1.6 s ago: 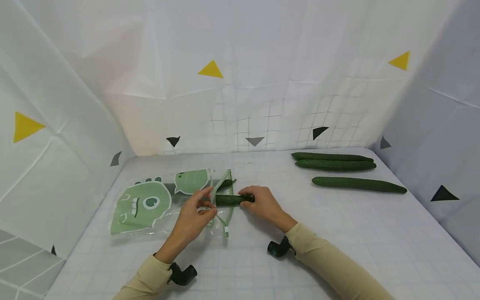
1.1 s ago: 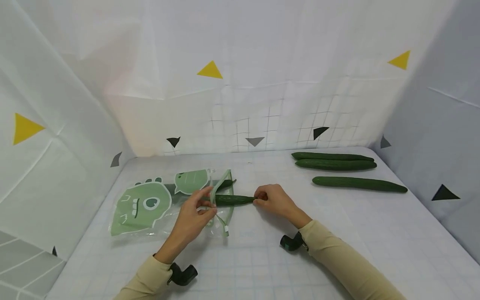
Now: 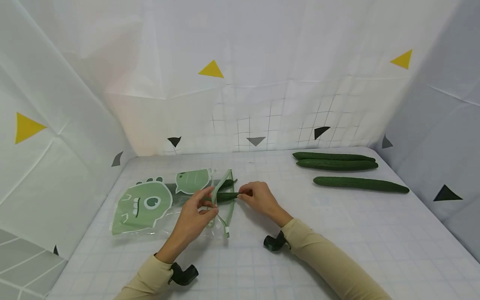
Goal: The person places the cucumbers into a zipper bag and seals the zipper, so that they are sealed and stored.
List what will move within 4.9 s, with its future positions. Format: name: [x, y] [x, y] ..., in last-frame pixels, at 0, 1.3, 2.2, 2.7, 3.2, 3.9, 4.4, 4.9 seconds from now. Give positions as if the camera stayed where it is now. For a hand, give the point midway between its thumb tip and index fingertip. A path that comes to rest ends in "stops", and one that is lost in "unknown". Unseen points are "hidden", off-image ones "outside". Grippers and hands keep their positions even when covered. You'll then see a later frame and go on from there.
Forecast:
right hand: [242, 195] [242, 182] [240, 183] [240, 184] [240, 184] [238, 184] [239, 188] [238, 193]

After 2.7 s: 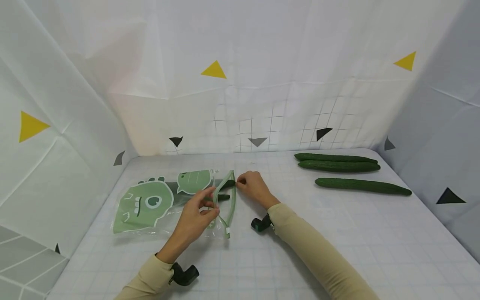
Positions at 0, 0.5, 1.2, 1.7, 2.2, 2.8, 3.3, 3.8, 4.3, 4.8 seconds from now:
right hand: [241, 184] [242, 185] [240, 184] [241, 189] [239, 193] [245, 189] [262, 178] [276, 176] [312, 171] [346, 174]

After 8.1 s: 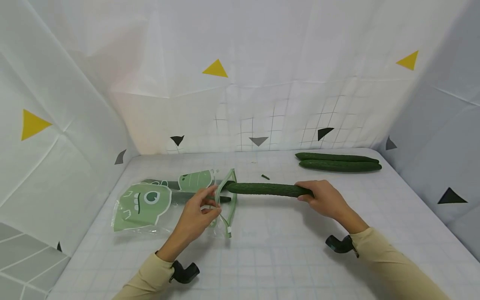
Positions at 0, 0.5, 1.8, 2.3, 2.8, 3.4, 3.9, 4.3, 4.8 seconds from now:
long green cucumber: [270, 189] [250, 198] [224, 207] [221, 205] [204, 206] [188, 205] [180, 206] stops
right hand: [302, 192] [283, 200] [262, 212] [263, 209] [247, 209] [232, 208] [228, 209] [265, 191] [316, 177]

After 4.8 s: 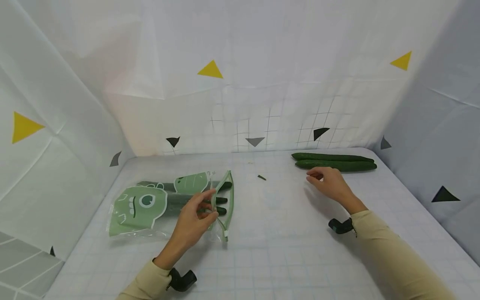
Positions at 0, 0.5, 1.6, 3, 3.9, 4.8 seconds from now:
long green cucumber: [336, 166] [336, 166] [335, 166] [329, 171] [302, 176] [274, 189]
right hand: [312, 177] [343, 162] [367, 168] [361, 175] [336, 179] [308, 188]

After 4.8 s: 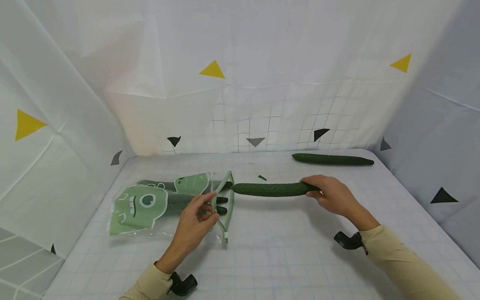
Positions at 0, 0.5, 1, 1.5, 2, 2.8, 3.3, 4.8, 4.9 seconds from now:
long green cucumber: [275, 190] [262, 195] [254, 199] [245, 203] [229, 209] [212, 212] [201, 214] [189, 217] [186, 217]
right hand: [309, 189] [298, 194] [289, 196] [279, 200] [265, 205] [246, 209] [236, 210] [237, 215] [234, 214]

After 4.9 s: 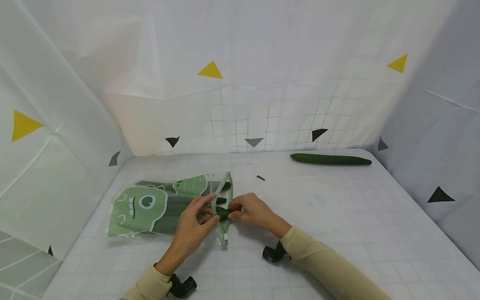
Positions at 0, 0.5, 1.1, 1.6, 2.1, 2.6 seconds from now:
long green cucumber: [185, 217] [179, 219] [177, 220] stops
right hand: [232, 215] [225, 214] [226, 214] [267, 185] [309, 163] [335, 153]

